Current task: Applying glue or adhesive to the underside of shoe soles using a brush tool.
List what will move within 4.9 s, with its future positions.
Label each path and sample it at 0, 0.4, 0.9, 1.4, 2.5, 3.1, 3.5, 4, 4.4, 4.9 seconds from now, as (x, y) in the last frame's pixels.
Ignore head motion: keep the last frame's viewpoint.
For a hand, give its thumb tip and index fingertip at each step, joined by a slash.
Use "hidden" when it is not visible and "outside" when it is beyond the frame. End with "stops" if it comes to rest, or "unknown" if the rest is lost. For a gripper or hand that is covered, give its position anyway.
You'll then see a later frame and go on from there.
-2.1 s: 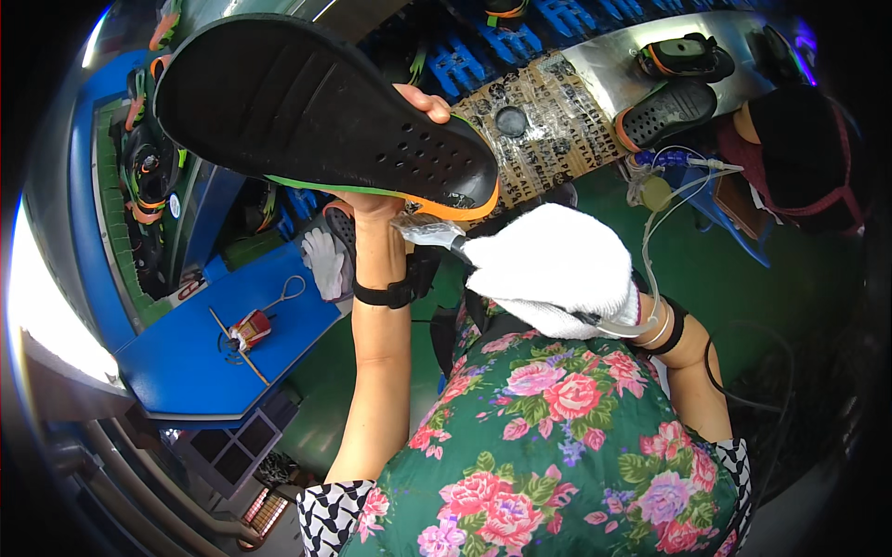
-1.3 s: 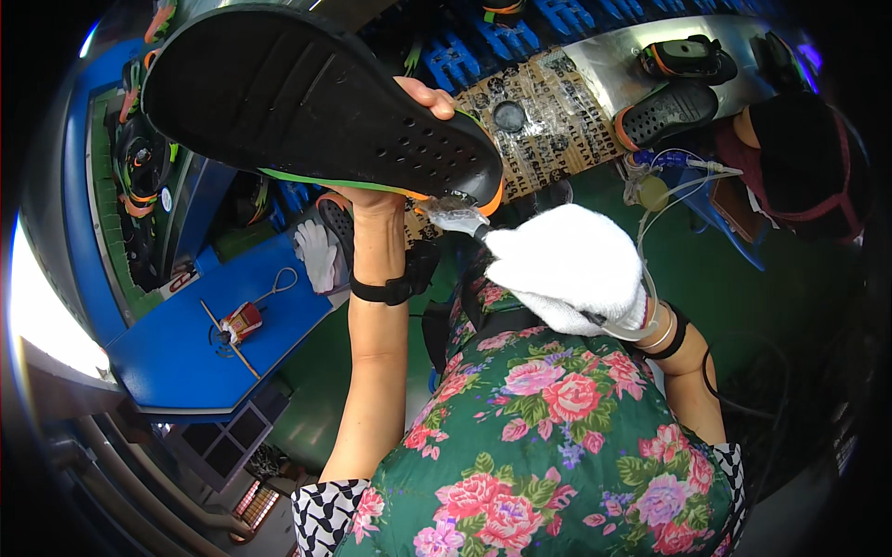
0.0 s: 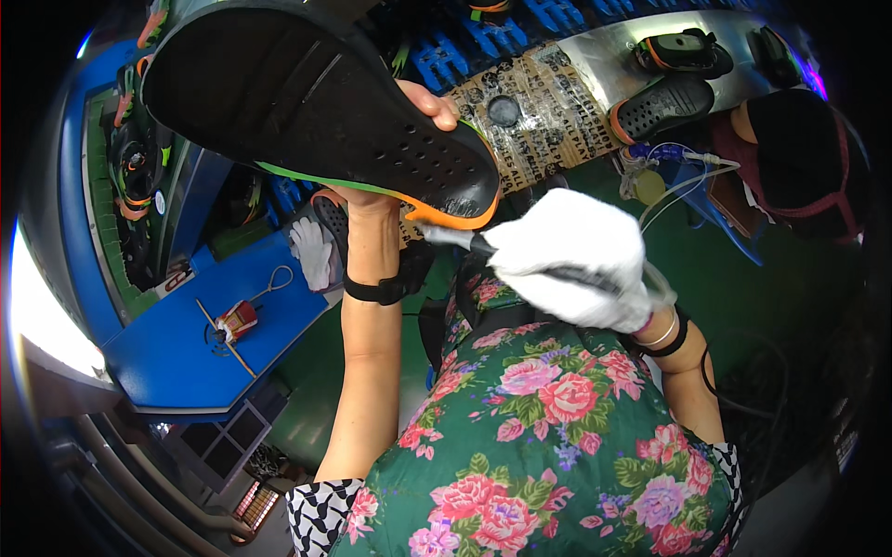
black shoe sole with orange and green trim: (323, 118) (389, 118) (466, 108) (508, 127) (481, 148) (490, 155) (482, 129) (462, 129) (470, 122) (455, 104)
glue brush with feed tube: (477, 244) (476, 261) (483, 241) (490, 243) (528, 102) (523, 201) (533, 200) (486, 109) (475, 106) (464, 135)
left hand: (273, 141)/(416, 104) (316, 113)/(442, 105) (329, 81)/(486, 63) (436, 68)/(510, 100) (412, 125)/(511, 118) (424, 168)/(466, 148) (414, 159)/(523, 103) (413, 148)/(505, 102) (433, 146)/(513, 117) (404, 135)/(489, 107)
right hand: (515, 269)/(506, 256) (515, 281)/(500, 265) (516, 283)/(493, 275) (528, 279)/(512, 270) (558, 124)/(554, 98) (550, 242)/(531, 231) (569, 245)/(544, 232) (544, 193)/(512, 166) (545, 193)/(507, 133) (514, 194)/(489, 170)

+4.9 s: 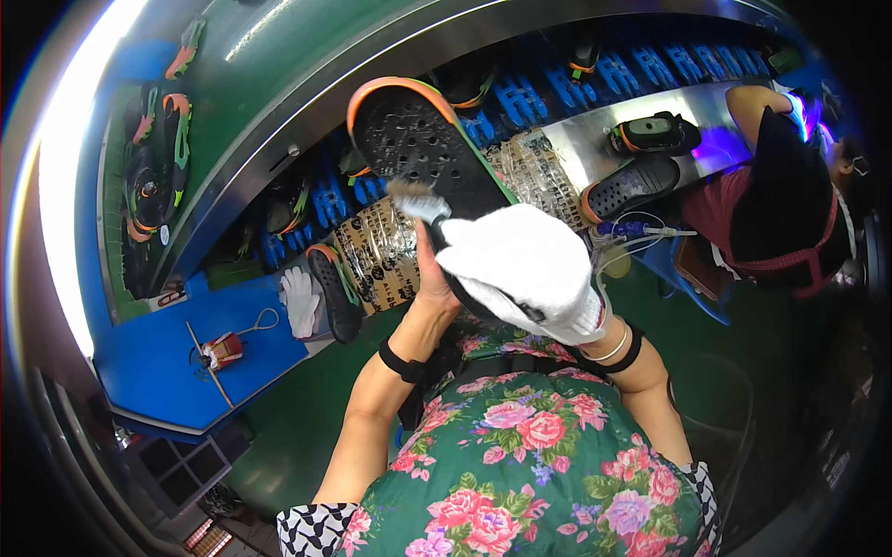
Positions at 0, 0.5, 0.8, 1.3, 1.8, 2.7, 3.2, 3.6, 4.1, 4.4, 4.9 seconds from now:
black shoe sole with orange and green trim: (443, 188) (416, 174) (404, 167) (394, 177) (402, 177) (466, 183) (475, 202) (431, 173) (422, 199) (236, 193) (192, 162)
glue brush with feed tube: (446, 223) (473, 214) (456, 243) (452, 280) (464, 277) (459, 290) (453, 315) (437, 306) (444, 222) (529, 218) (519, 229)
left hand: (398, 211)/(471, 192) (373, 194)/(467, 148) (358, 190)/(440, 135) (348, 193)/(424, 139) (340, 195)/(446, 146) (389, 179)/(456, 172) (416, 196)/(459, 197) (367, 170)/(445, 158) (374, 207)/(432, 186) (180, 245)/(268, 131) (274, 105)/(287, 71)
right hand: (480, 271)/(461, 253) (496, 254)/(491, 238) (486, 267)/(478, 260) (479, 313)/(465, 301) (489, 299)/(490, 289) (495, 329)/(470, 320) (487, 333)/(466, 327) (464, 315)/(459, 305) (480, 253)/(462, 240) (554, 238)/(555, 222) (540, 235)/(538, 217)

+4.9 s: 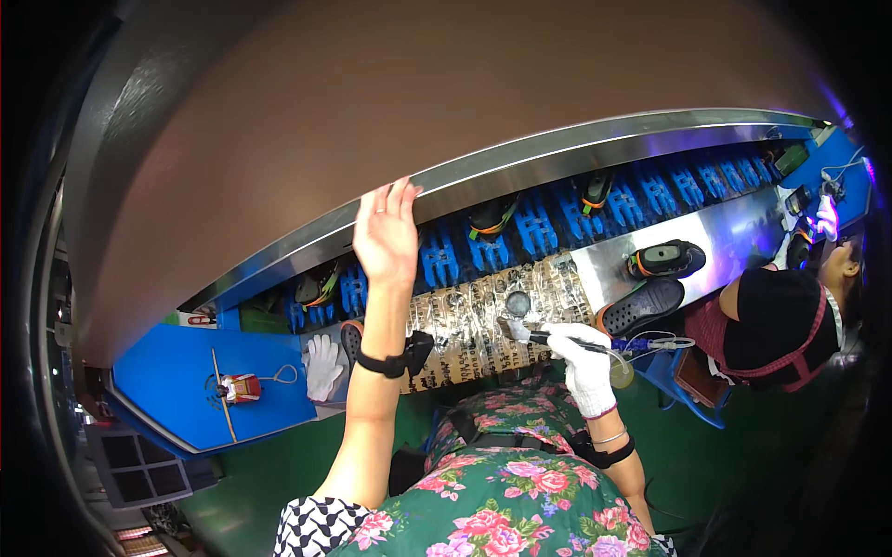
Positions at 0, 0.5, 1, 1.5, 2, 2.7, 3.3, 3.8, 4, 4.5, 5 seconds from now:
black shoe sole with orange and green trim: (300, 216) (270, 182) stops
black shoe sole with orange and green trim: hidden hidden hidden (574, 42) (586, 53) (389, 205) (437, 321) (449, 329) (452, 330) (477, 332) (491, 349)
glue brush with feed tube: (538, 337) (555, 327) (542, 331) (546, 328) (511, 350) (531, 336) (462, 314) (465, 298) (466, 290) (464, 297) (475, 342)
left hand: (364, 195)/(375, 167) (577, 112)/(553, 76) (618, 43)/(597, 5) (547, 26)/(545, 31) (583, 82)/(567, 63) (387, 269)/(346, 233) (423, 357)/(459, 308) (379, 304)/(478, 296) (382, 304)/(479, 296) (413, 316)/(491, 311) (434, 328)/(515, 336)
right hand: (554, 343)/(554, 328) (567, 336)/(570, 323) (552, 341)/(551, 332) (557, 336)/(556, 325) (519, 354)/(516, 342) (552, 349)/(549, 332) (486, 336)/(485, 312) (488, 323)/(487, 307) (487, 319)/(488, 304) (470, 347)/(453, 322) (492, 370)/(489, 361)

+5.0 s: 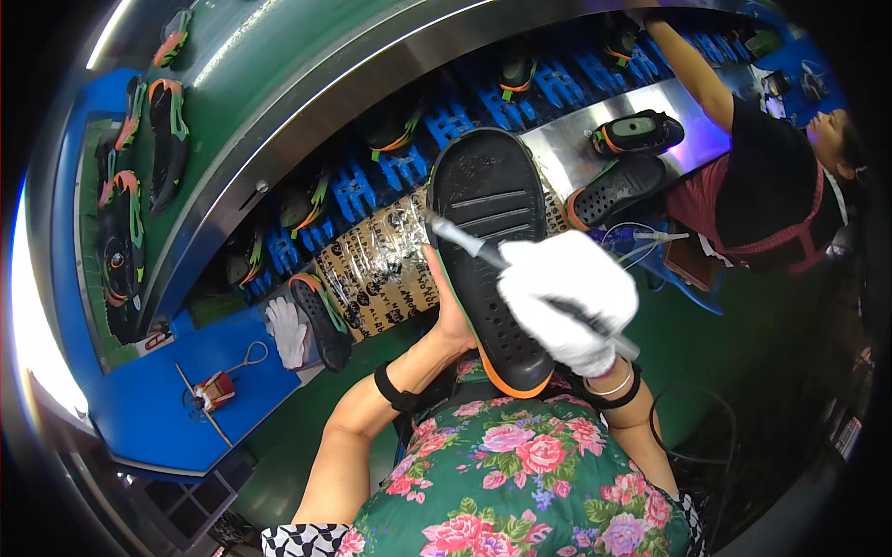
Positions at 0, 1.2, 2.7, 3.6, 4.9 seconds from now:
black shoe sole with orange and green trim: (491, 258) (470, 240) (420, 182) (420, 177) (413, 166)
glue brush with feed tube: (492, 255) (487, 262) (499, 263) (508, 279) (521, 292)
left hand: (416, 252)/(513, 236) (400, 234)/(486, 214) (397, 185)/(475, 178) (392, 196)/(471, 174) (411, 185)/(468, 158)
right hand: (522, 284)/(521, 274) (508, 296)/(506, 283) (519, 301)/(517, 283) (527, 304)/(530, 293) (534, 330)/(534, 318)

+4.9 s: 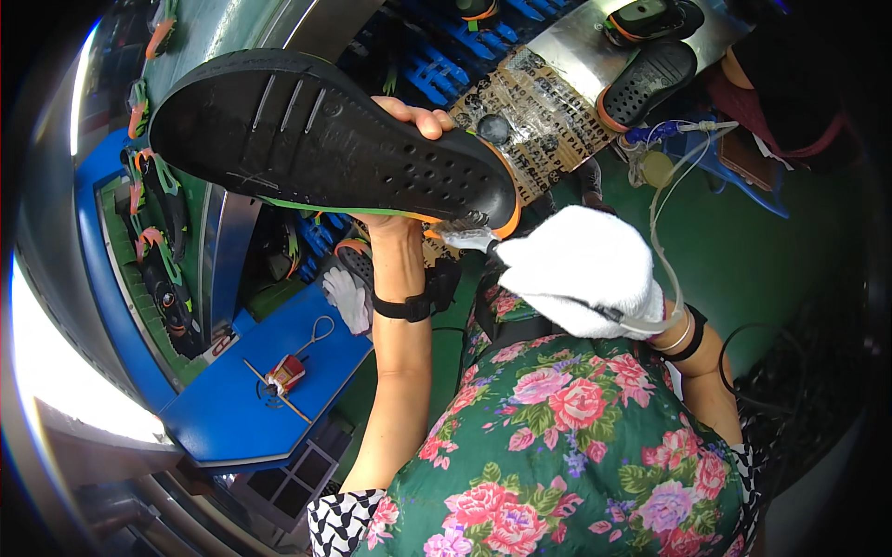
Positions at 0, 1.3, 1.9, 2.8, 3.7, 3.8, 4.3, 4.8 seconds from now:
black shoe sole with orange and green trim: (337, 148) (354, 133) (361, 124) (439, 113) (556, 144) (557, 144) (542, 142) (511, 142)
glue brush with feed tube: (496, 246) (528, 229) (518, 241) (530, 265) (534, 275) (535, 265) (535, 242) (546, 185)
left hand: (340, 168)/(399, 111) (355, 143)/(415, 95) (368, 133)/(424, 89) (404, 112)/(491, 104) (500, 72)/(541, 103) (503, 73)/(542, 104) (512, 72)/(545, 111) (429, 95)/(505, 86)
right hand: (525, 286)/(511, 277) (551, 270)/(543, 256) (550, 279)/(538, 270) (565, 292)/(554, 278) (570, 285)/(550, 274) (576, 285)/(556, 274) (570, 266)/(550, 263) (577, 195)/(577, 183)

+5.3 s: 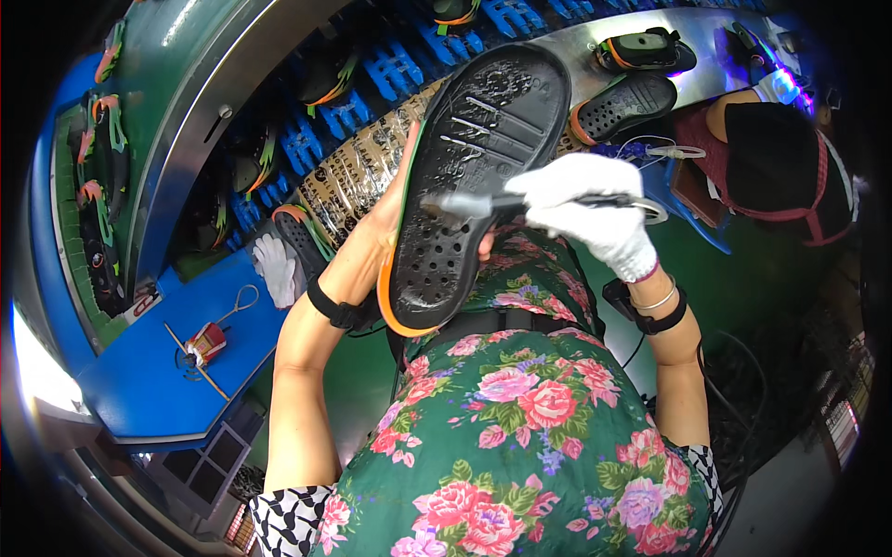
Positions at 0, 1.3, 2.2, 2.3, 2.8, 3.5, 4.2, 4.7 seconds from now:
black shoe sole with orange and green trim: (463, 188) (430, 164) (455, 145) (448, 140) (431, 144) (451, 123) (385, 93) (376, 82)
glue brush with feed tube: (505, 205) (484, 210) (488, 190) (488, 188) (443, 113) (445, 132) (441, 140) (433, 207)
left hand: (405, 127)/(503, 182) (372, 152)/(441, 136) (396, 159)/(464, 149) (402, 166)/(466, 150) (384, 158)/(466, 136) (402, 143)/(473, 128) (339, 106)/(446, 63) (322, 95)/(433, 37)
right hand: (540, 209)/(532, 187) (512, 259)/(503, 251) (512, 222)/(510, 207) (514, 219)/(510, 205) (487, 181)/(456, 140) (482, 166)/(471, 142) (473, 187)/(458, 162) (471, 239)/(462, 231)

